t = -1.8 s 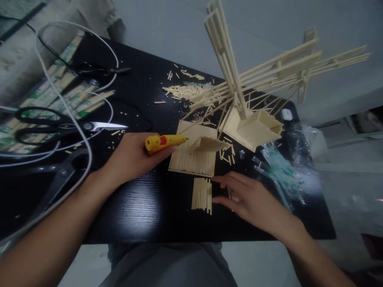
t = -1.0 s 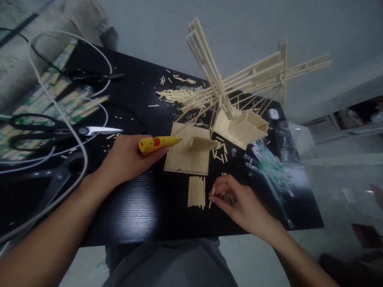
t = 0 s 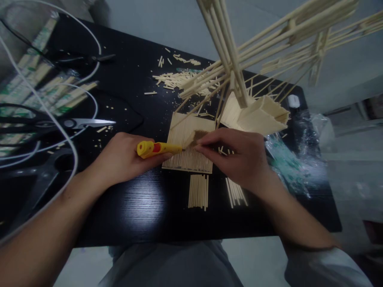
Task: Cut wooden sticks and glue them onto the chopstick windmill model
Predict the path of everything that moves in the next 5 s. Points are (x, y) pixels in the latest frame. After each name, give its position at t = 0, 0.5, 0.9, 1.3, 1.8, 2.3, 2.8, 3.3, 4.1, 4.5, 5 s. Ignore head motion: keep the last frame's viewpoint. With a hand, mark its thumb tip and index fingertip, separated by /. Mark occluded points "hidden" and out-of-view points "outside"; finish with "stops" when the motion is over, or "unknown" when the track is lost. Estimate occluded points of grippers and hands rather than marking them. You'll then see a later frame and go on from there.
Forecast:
right hand: (196, 147)/(199, 148) (192, 149)/(196, 152) (192, 148)/(194, 152) (194, 147)/(193, 151) (193, 147)/(188, 147) (197, 145)/(188, 148) (197, 144)/(191, 146) (197, 143)/(192, 146) (200, 148)/(192, 151) (200, 147)/(194, 150) (200, 147)/(194, 152)

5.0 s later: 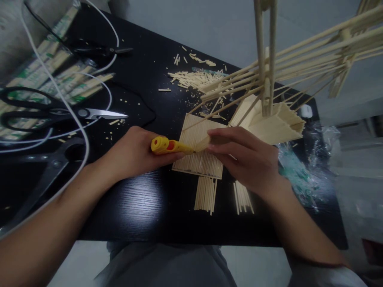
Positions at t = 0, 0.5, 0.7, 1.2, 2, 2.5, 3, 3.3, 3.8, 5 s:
yellow hot glue gun: (171, 146) (168, 142) (167, 141) (166, 139) (165, 139) (167, 141) (171, 144) (167, 141) (171, 145) (171, 145)

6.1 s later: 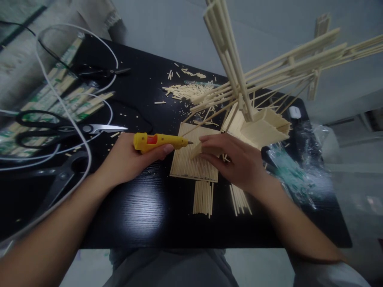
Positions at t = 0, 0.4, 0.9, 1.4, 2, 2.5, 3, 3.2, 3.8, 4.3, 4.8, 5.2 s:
yellow hot glue gun: (158, 141) (160, 142) (162, 144) (164, 149) (166, 155) stops
short wooden stick: hidden (213, 200) (213, 200) (213, 201) (216, 203) (225, 193) (208, 159) (206, 158) (202, 159) (196, 155) (194, 155) (193, 156)
right hand: (203, 154)/(201, 148) (220, 160)/(220, 165) (214, 211)/(212, 193) (213, 212)/(211, 193) (216, 213)/(211, 195) (226, 191)/(229, 184) (209, 159)/(212, 158) (209, 159)/(211, 160) (206, 159)/(207, 163) (204, 154)/(203, 157) (205, 155)/(201, 159) (205, 157)/(199, 159)

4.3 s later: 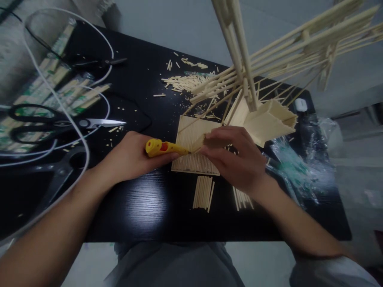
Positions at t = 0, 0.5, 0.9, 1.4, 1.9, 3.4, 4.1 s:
right hand: (205, 148)/(204, 152) (206, 150)/(202, 153) (206, 152)/(200, 154) (208, 156)/(198, 156) (208, 154)/(200, 156) stops

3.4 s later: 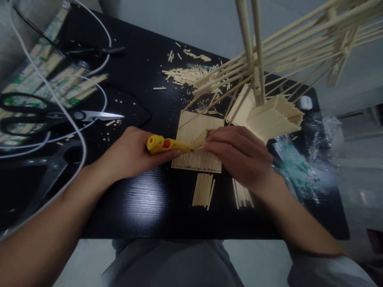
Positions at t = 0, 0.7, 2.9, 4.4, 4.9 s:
right hand: (210, 148)/(204, 149) (210, 148)/(204, 149) (212, 148)/(204, 151) (206, 147)/(205, 144) (207, 146)/(204, 141)

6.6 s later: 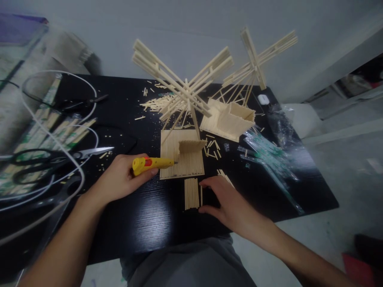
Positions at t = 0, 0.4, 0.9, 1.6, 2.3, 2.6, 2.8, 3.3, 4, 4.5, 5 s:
yellow hot glue gun: (151, 163) (150, 163) (151, 165) (151, 164) (144, 159) (145, 158) (145, 157) (149, 159) (154, 163) stops
short wooden stick: (201, 196) (200, 168) (187, 159) (182, 162) (177, 160) (174, 159) (173, 157) (176, 156) (185, 164) stops
unfinished chopstick windmill model: (187, 147) (187, 147) (187, 147) (187, 147) (187, 147) (187, 147) (187, 147) (178, 147) (190, 152) (192, 152) (187, 152)
left hand: (155, 170)/(146, 176) (158, 169)/(145, 176) (160, 169)/(144, 177) (159, 169)/(144, 177) (154, 165)/(139, 173) (155, 164)/(139, 172) (155, 162)/(139, 172) (158, 164)/(151, 168) (163, 169)/(151, 175) stops
right hand: (201, 207)/(199, 188) (199, 170)/(202, 167) (187, 161)/(187, 161) (184, 164)/(183, 163) (178, 162)/(177, 158) (182, 161)/(174, 159) (180, 157)/(173, 158) (180, 159)/(172, 150) (201, 165)/(198, 163) (202, 161)/(198, 158) (192, 168)/(191, 167)

